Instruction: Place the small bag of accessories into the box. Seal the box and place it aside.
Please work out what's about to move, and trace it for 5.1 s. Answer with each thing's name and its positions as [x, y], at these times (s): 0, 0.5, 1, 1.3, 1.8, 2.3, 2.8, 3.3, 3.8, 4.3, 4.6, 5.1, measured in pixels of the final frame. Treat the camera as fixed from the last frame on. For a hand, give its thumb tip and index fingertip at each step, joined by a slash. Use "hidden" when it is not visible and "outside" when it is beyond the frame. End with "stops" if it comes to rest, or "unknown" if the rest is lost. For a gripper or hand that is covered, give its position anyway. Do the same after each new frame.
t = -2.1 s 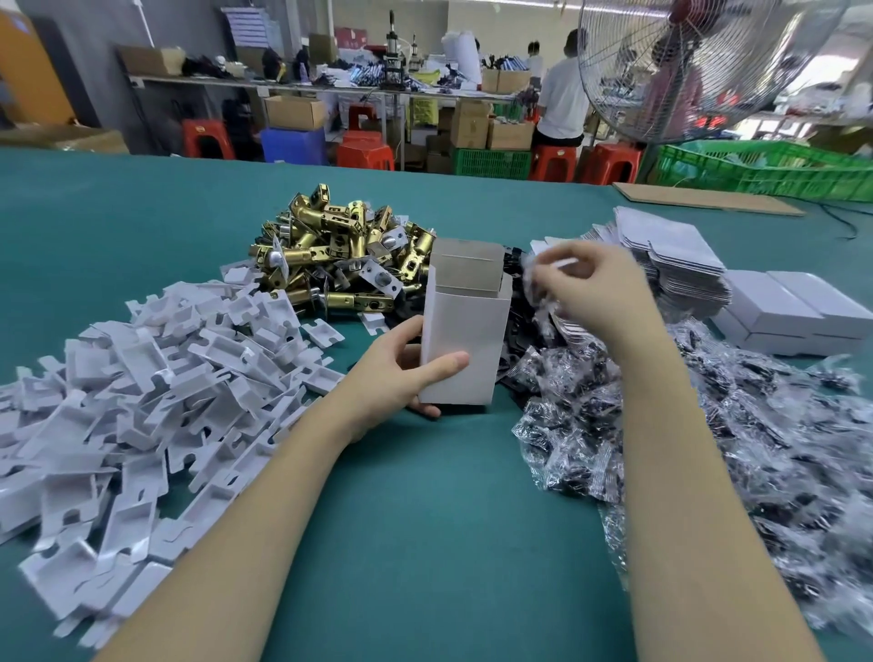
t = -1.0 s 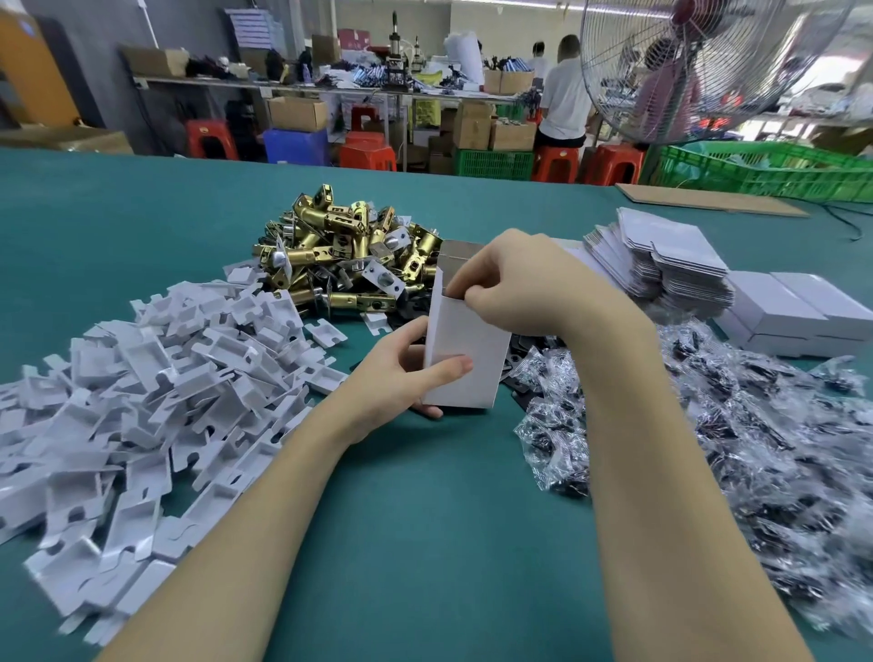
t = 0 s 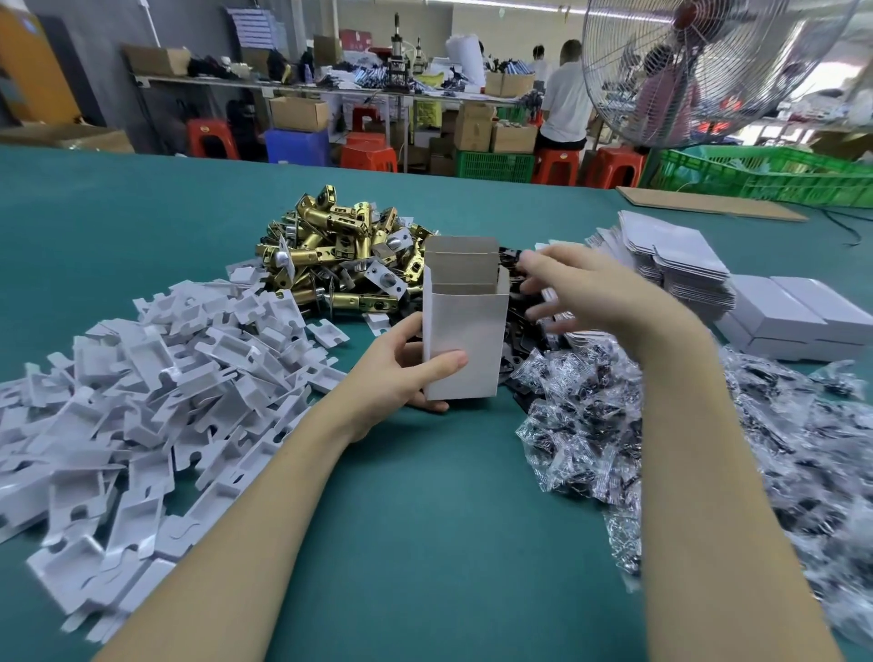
white cardboard box: [464, 332] [467, 337] [469, 341] [471, 346] [468, 350] [464, 352] stops
left hand: [464, 355]/[462, 315] [463, 356]/[465, 318] [466, 357]/[470, 322] [469, 362]/[472, 321] [433, 277]/[453, 295] [445, 295]/[442, 276] [444, 299]/[468, 302] [461, 286]/[480, 287] [466, 288]/[493, 289] [462, 296]/[485, 288] [461, 299]/[482, 295] [457, 297]/[487, 288]
right hand: [519, 254]/[514, 273] [502, 276]/[473, 313] [494, 293]/[472, 316] [497, 307]/[482, 319] [496, 310]/[483, 319] [492, 310]/[476, 320] [492, 311]/[471, 322] [487, 303]/[468, 321] [450, 303]/[444, 325] [500, 315]/[466, 324] [498, 319]/[465, 328] [495, 292]/[463, 321]

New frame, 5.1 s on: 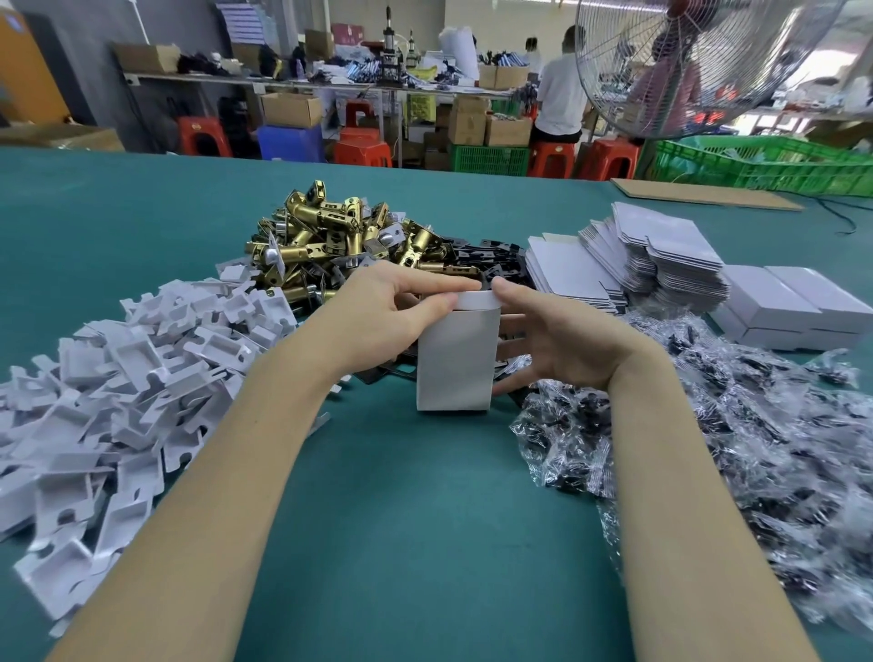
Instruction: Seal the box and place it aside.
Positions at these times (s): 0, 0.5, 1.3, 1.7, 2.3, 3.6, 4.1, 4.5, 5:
white cardboard box: [457, 352] [457, 349] [455, 347] [481, 302] [479, 305] [481, 295] [564, 239] [701, 206] [800, 252]
left hand: [449, 292]/[479, 283] [445, 291]/[472, 280] [463, 331]/[451, 260] [474, 339]/[474, 314] [486, 372]/[463, 302] [502, 356]/[447, 256] [528, 388]/[525, 370] stops
right hand: [486, 286]/[456, 316] [489, 292]/[478, 278] [488, 311]/[478, 289] [519, 269]/[519, 246] [493, 317]/[498, 262] [466, 332]/[488, 256] [550, 270]/[587, 219] [667, 239]/[696, 232] [771, 274]/[813, 275]

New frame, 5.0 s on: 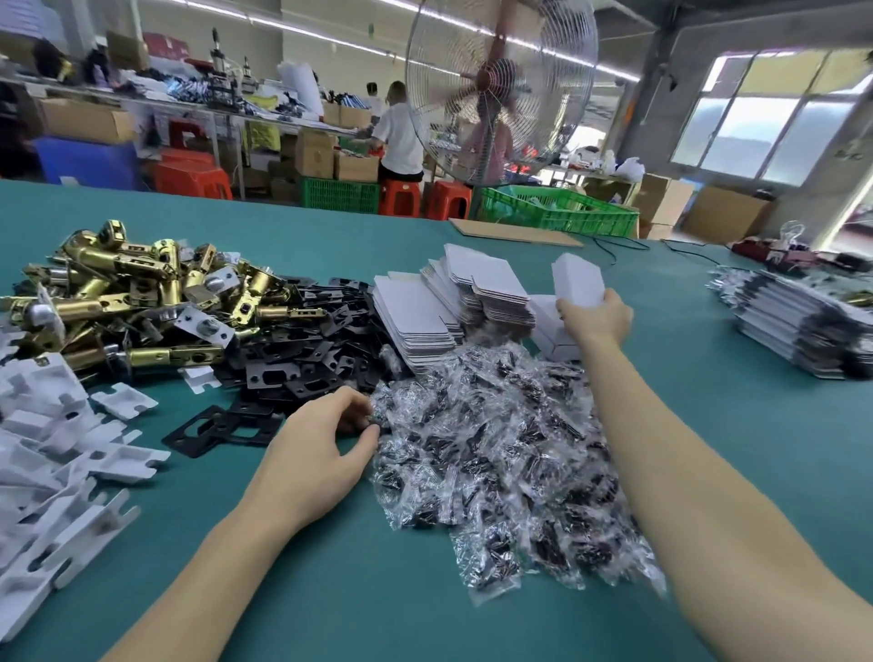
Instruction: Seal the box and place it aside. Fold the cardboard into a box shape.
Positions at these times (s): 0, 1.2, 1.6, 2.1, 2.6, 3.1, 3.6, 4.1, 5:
white cardboard box: [578, 285] hidden [565, 306] stops
white folding cardboard box: [409, 304] [409, 304] [409, 304] [409, 304] [407, 298] [273, 279] [268, 363] [273, 341] [275, 335]
left hand: [375, 427]/[374, 416] [375, 425]/[374, 422] [342, 403]/[350, 397] [332, 395]/[340, 393] [335, 396]/[345, 396] [291, 357]/[303, 359] [253, 366]/[248, 349] [277, 357]/[270, 329] [337, 316]/[264, 308]
right hand: [564, 302]/[590, 302] [558, 233]/[582, 217] [339, 363]/[329, 364] [362, 343]/[354, 339] [365, 350]/[379, 304] [372, 310]/[382, 276] [347, 407]/[319, 375] [295, 371]/[307, 353] [279, 398]/[248, 343]

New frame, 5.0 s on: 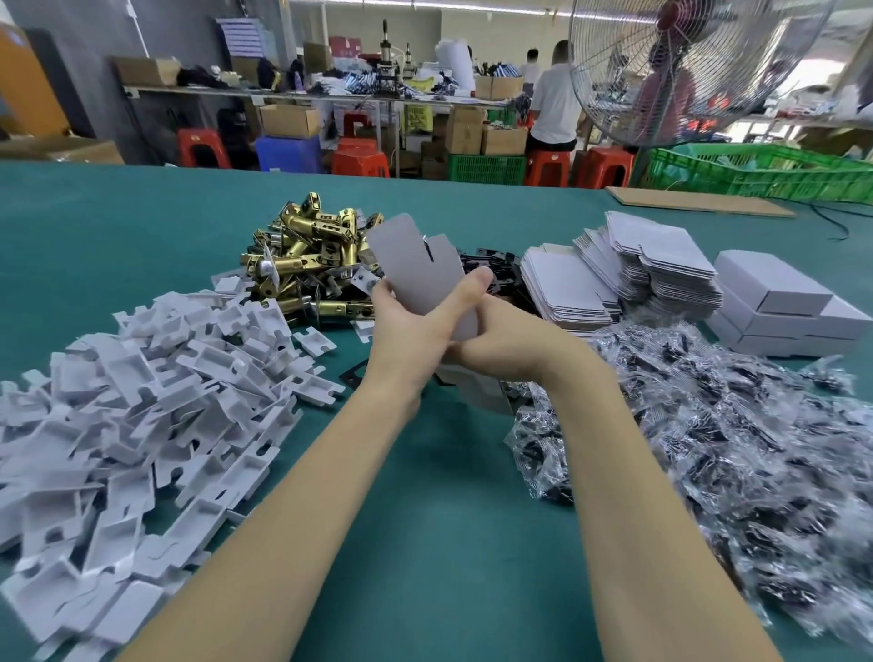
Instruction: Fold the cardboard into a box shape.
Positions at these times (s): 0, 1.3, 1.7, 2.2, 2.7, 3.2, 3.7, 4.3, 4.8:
white folding cardboard box: [434, 293] [434, 302] [444, 307] [424, 333] [424, 351] [427, 341] [457, 321] [467, 309] [427, 319]
left hand: [493, 278]/[423, 270] [383, 255]/[403, 262] [436, 287]/[459, 271] [446, 305]/[477, 300] [475, 305]/[492, 315] [464, 291]/[460, 293] [474, 324]/[475, 291] [471, 288]/[477, 280] [431, 295]/[426, 284]
right hand: [432, 353]/[409, 301] [440, 301]/[439, 282] [440, 300]/[486, 236] [424, 320]/[401, 263] [434, 312]/[447, 293] [420, 317]/[442, 319] [470, 296]/[486, 285] [485, 279]/[502, 260] [459, 285]/[460, 236]

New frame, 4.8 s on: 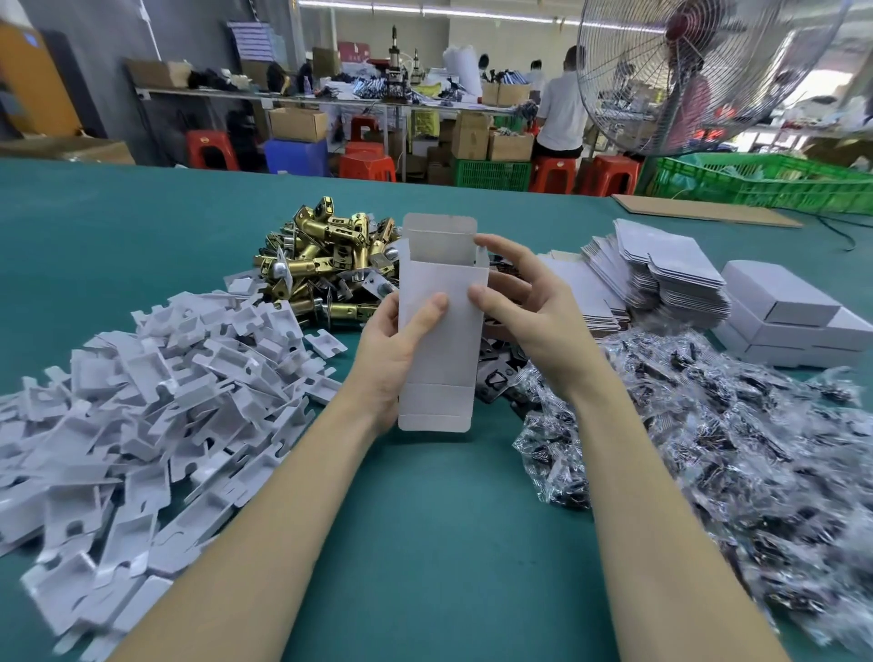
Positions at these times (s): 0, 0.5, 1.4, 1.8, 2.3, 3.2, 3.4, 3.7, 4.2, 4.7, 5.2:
white folding cardboard box: [441, 324] [456, 338] [450, 345] [450, 346] [446, 350] [469, 366] [474, 372] [470, 378] [477, 377] [464, 371] [471, 334]
left hand: [444, 299]/[438, 289] [439, 288]/[414, 265] [421, 277]/[411, 244] [439, 254]/[436, 280] [430, 262]/[446, 261] [436, 288]/[454, 283] [438, 288]/[445, 298] [439, 301]/[439, 307] [449, 271]/[458, 301] [444, 302]/[438, 297] [425, 312]/[429, 321]
right hand: [471, 291]/[473, 242] [482, 295]/[480, 268] [473, 301]/[473, 286] [471, 295]/[472, 279] [464, 295]/[464, 279] [475, 298]/[469, 271] [471, 302]/[461, 283] [467, 307]/[461, 287] [473, 300]/[465, 293] [479, 304]/[472, 298] [489, 311]/[467, 289]

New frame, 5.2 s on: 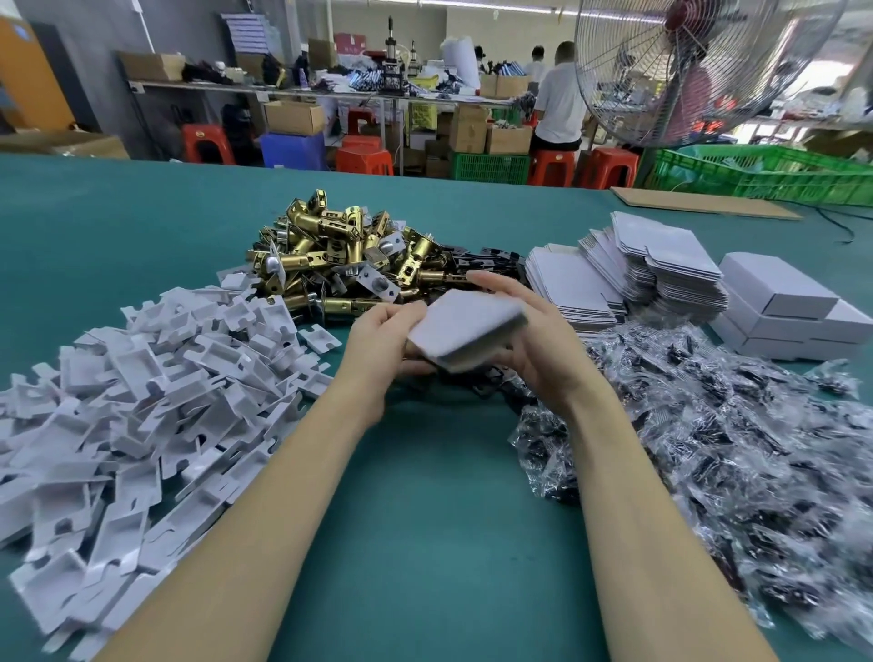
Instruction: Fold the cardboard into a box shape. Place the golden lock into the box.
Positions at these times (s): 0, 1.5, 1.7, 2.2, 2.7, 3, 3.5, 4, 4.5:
white folding cardboard box: [467, 329] [419, 293] [424, 295] [435, 299] [439, 302] [450, 311] [458, 320] [458, 324] [461, 327]
golden lock latch: [441, 277] hidden hidden hidden [497, 288] [538, 244] [499, 209] [456, 257] hidden
left hand: [419, 306]/[424, 316] [424, 319]/[385, 299] [426, 322]/[393, 306] [437, 329]/[406, 314] [441, 338]/[413, 318] [450, 344]/[424, 301] [452, 354]/[431, 312] stops
right hand: [485, 305]/[461, 283] [470, 292]/[464, 276] [459, 289]/[470, 274] [466, 291]/[466, 288] [514, 239]/[513, 253] [562, 186]/[554, 197] [536, 139]/[522, 154] [457, 211]/[454, 224] [453, 253]/[442, 257]

